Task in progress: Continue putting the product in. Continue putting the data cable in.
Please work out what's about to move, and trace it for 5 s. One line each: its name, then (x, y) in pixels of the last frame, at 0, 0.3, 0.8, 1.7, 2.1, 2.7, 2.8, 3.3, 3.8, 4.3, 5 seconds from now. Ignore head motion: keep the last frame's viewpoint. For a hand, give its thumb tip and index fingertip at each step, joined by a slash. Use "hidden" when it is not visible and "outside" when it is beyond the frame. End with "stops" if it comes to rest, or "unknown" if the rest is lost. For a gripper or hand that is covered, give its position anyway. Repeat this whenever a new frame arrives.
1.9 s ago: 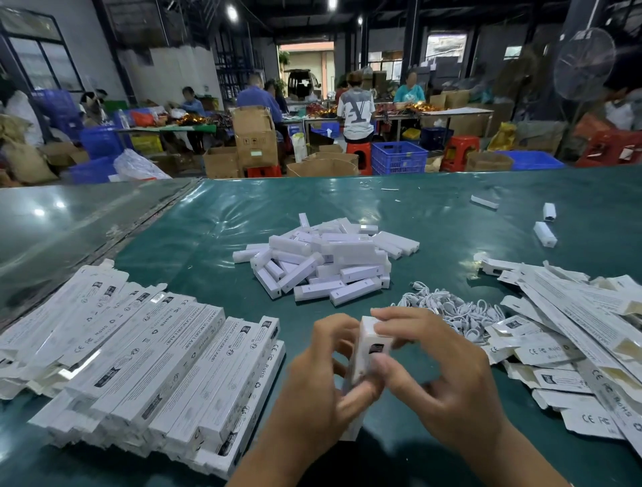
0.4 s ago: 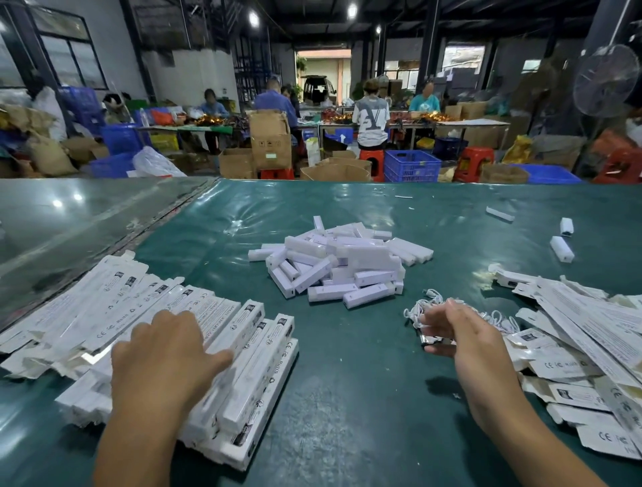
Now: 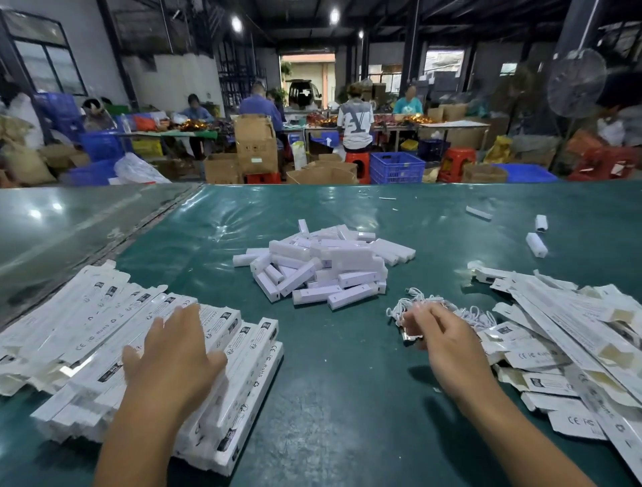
long white printed box: (204, 356) (191, 364) stops
long white printed box: hidden hidden (507, 307) (328, 352) (351, 372) (363, 377) (366, 377) (353, 389) (362, 392) (356, 390) (370, 288)
left hand: (217, 340)/(191, 295) (363, 388)/(358, 350) (371, 379)/(373, 368) (353, 344)/(354, 321) (374, 355)/(386, 351) (396, 367)/(389, 370) (402, 374)/(393, 369) (392, 361)/(374, 371) (403, 372)/(386, 378) (393, 362)/(383, 366) (348, 345)/(386, 342)
right hand: (414, 305)/(402, 324) (475, 336)/(479, 307) (492, 316)/(497, 324) (373, 347)/(367, 330) (399, 328)/(390, 292) (404, 313)/(385, 315) (404, 311)/(393, 323) (384, 324)/(367, 297) (396, 309)/(376, 309) (387, 335)/(368, 299) (407, 304)/(388, 321)

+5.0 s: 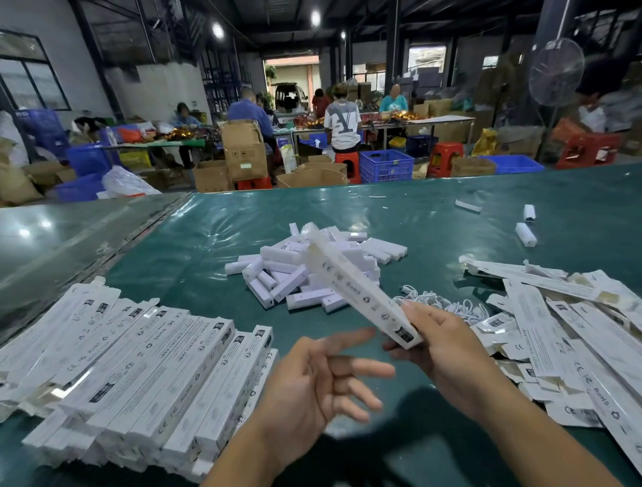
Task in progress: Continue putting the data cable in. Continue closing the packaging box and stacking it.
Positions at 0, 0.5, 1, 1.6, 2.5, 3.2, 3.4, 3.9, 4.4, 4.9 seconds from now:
long white printed box: (361, 289) (330, 343) (316, 339) (348, 353) (344, 353) (353, 365) (359, 362) (325, 336) (325, 338) (335, 345)
white plastic light bar: (336, 301) hidden hidden (415, 295) (402, 297) (402, 311) (376, 319) hidden hidden hidden
coiled white data cable: hidden hidden hidden hidden hidden hidden hidden hidden (408, 310) (366, 368)
left hand: (341, 348)/(380, 342) (342, 356)/(339, 332) (343, 342)/(339, 332) (360, 363)/(351, 354) (353, 365)/(346, 358) (373, 375)/(363, 354) (378, 371)/(368, 357) (357, 344)/(336, 344) (355, 344)/(346, 343) (365, 351)/(361, 354)
right hand: (398, 303)/(381, 321) (335, 297)/(333, 295) (314, 288)/(315, 289) (447, 280)/(438, 279) (438, 285)/(431, 279) (425, 291)/(417, 288) (408, 309)/(374, 286) (405, 344)/(399, 322) (407, 310)/(402, 309) (369, 361)/(350, 333)

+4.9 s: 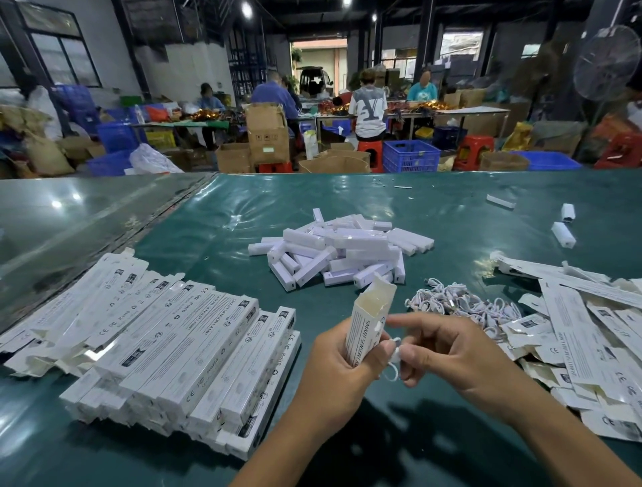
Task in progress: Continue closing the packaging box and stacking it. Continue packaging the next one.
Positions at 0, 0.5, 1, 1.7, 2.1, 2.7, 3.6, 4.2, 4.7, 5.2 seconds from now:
long white printed box: (363, 331) (352, 333) (377, 343) (390, 347) (378, 344) (378, 338) (377, 339) (383, 340) (379, 338) (352, 311)
coiled white data cable: (394, 357) (395, 340) (420, 308) hidden hidden hidden hidden hidden hidden hidden
left hand: (395, 340)/(389, 343) (389, 327)/(379, 333) (401, 345)/(384, 347) (409, 351)/(390, 344) (409, 350)/(388, 342) (405, 344)/(385, 295) (404, 352)/(371, 305) (397, 341)/(393, 295) (407, 349)/(376, 312) (364, 329)/(351, 302)
right hand: (398, 351)/(380, 321) (394, 341)/(390, 329) (426, 313)/(420, 297) (404, 314)/(409, 321) (399, 328)/(395, 345) (408, 325)/(390, 317) (416, 313)/(396, 309) (409, 319)/(397, 315) (406, 330)/(396, 313) (426, 299)/(418, 286)

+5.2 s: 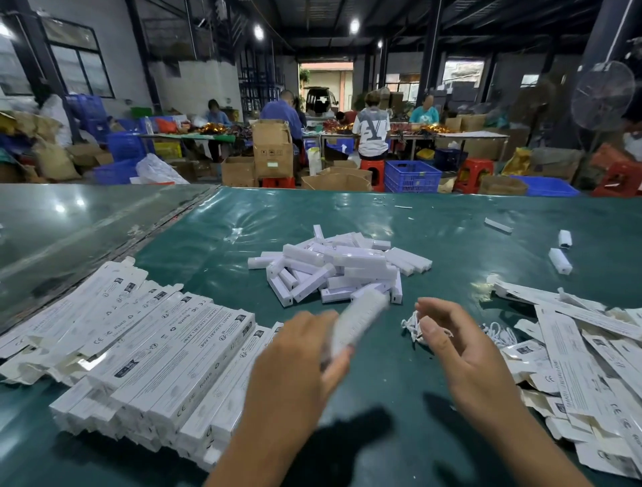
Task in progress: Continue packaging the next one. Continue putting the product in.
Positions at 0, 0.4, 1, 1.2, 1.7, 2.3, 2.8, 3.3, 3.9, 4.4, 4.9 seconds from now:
long white printed box: (347, 331) (234, 358) (230, 370) stops
long white printed box: (572, 360) (572, 360) (581, 361) (570, 354) (364, 382) (369, 404) (379, 407) (353, 406) (382, 414) (363, 409) (369, 416)
left hand: (359, 349)/(347, 321) (257, 336)/(228, 310) (409, 406)/(406, 374) (385, 387)/(383, 369) (381, 347)/(377, 339) (395, 392)/(407, 374) (412, 405)/(420, 382) (395, 367)/(372, 379) (404, 362)/(413, 411) (402, 382)/(400, 388) (414, 405)/(408, 402)
right hand: (421, 321)/(414, 307) (427, 325)/(417, 314) (548, 361)/(589, 339) (548, 360)/(576, 336) (360, 387)/(372, 318) (411, 342)/(389, 333) (402, 347)/(391, 334) (391, 349)/(392, 350) (385, 353)/(388, 355) (418, 332)/(397, 325) (395, 335)/(389, 354)

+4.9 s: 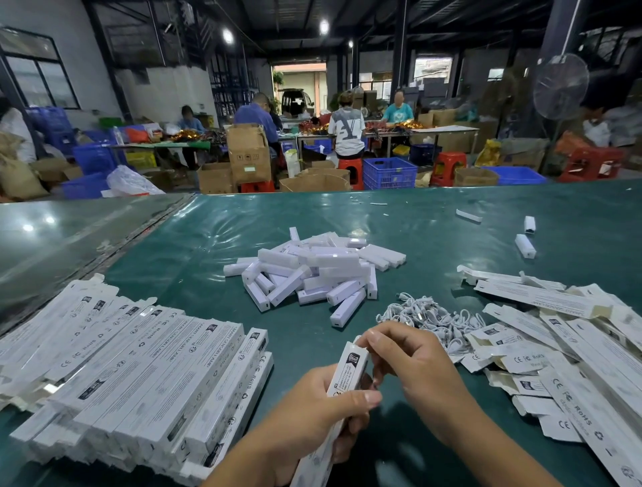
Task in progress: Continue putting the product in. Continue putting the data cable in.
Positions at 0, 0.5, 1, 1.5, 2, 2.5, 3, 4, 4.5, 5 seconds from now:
long white printed box: (333, 412) (329, 410) (333, 413) (336, 415) (332, 410) (326, 413) (372, 347) (307, 354) (311, 347) (318, 350)
white plastic light bar: (348, 307) (348, 307) (348, 307) (348, 307) (348, 307) (348, 307) (348, 307) (356, 329) (387, 341) (364, 347)
left hand: (382, 396)/(376, 394) (372, 385)/(360, 397) (376, 386)/(373, 399) (380, 388)/(381, 398) (377, 374)/(384, 394) (371, 376)/(378, 400) (338, 366)/(373, 367) (342, 347)/(323, 359) (352, 352)/(328, 353) (349, 361)/(340, 345)
right hand: (363, 331)/(358, 349) (361, 336)/(338, 329) (363, 339)/(346, 334) (362, 339)/(342, 337) (363, 348)/(341, 329) (363, 349)/(335, 330) (410, 333)/(398, 329) (347, 314)/(361, 289) (391, 328)/(383, 311) (376, 343)/(364, 342)

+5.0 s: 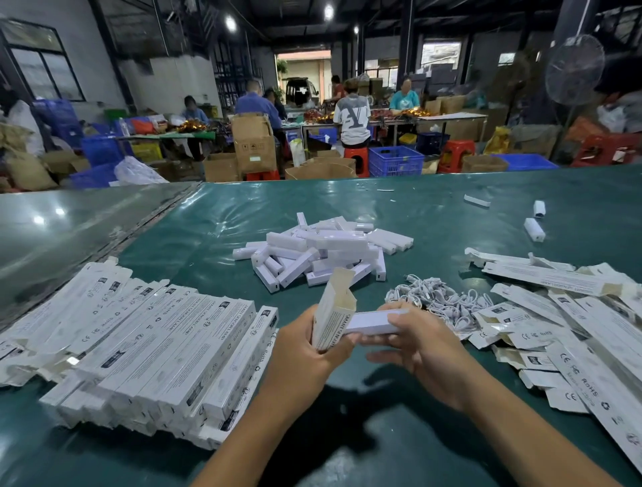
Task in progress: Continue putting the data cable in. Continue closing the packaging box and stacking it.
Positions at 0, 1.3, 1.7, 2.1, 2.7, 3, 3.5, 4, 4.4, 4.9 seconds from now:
long white printed box: (329, 323) (331, 340) (337, 345) (341, 346) (349, 357) (344, 352) (344, 346) (306, 320) (314, 323) (327, 333)
white plastic light bar: (373, 322) (405, 303) (408, 306) (413, 310) (406, 321) (395, 315) hidden hidden hidden hidden
coiled white data cable: hidden hidden hidden hidden hidden hidden hidden (446, 320) (441, 317) (416, 334)
left hand: (359, 334)/(350, 319) (349, 355)/(331, 350) (356, 361)/(341, 353) (359, 364)/(345, 354) (368, 375)/(346, 367) (365, 368)/(346, 360) (364, 363)/(348, 354) (341, 308)/(329, 314) (347, 316)/(335, 322) (360, 325)/(350, 329)
right hand: (385, 318)/(373, 318) (419, 295)/(392, 291) (418, 296)/(395, 297) (419, 295)/(402, 301) (398, 313)/(401, 314) (422, 291)/(395, 309) (385, 334)/(360, 328) (430, 324)/(452, 318) (429, 313)/(444, 315) (401, 316)/(396, 302)

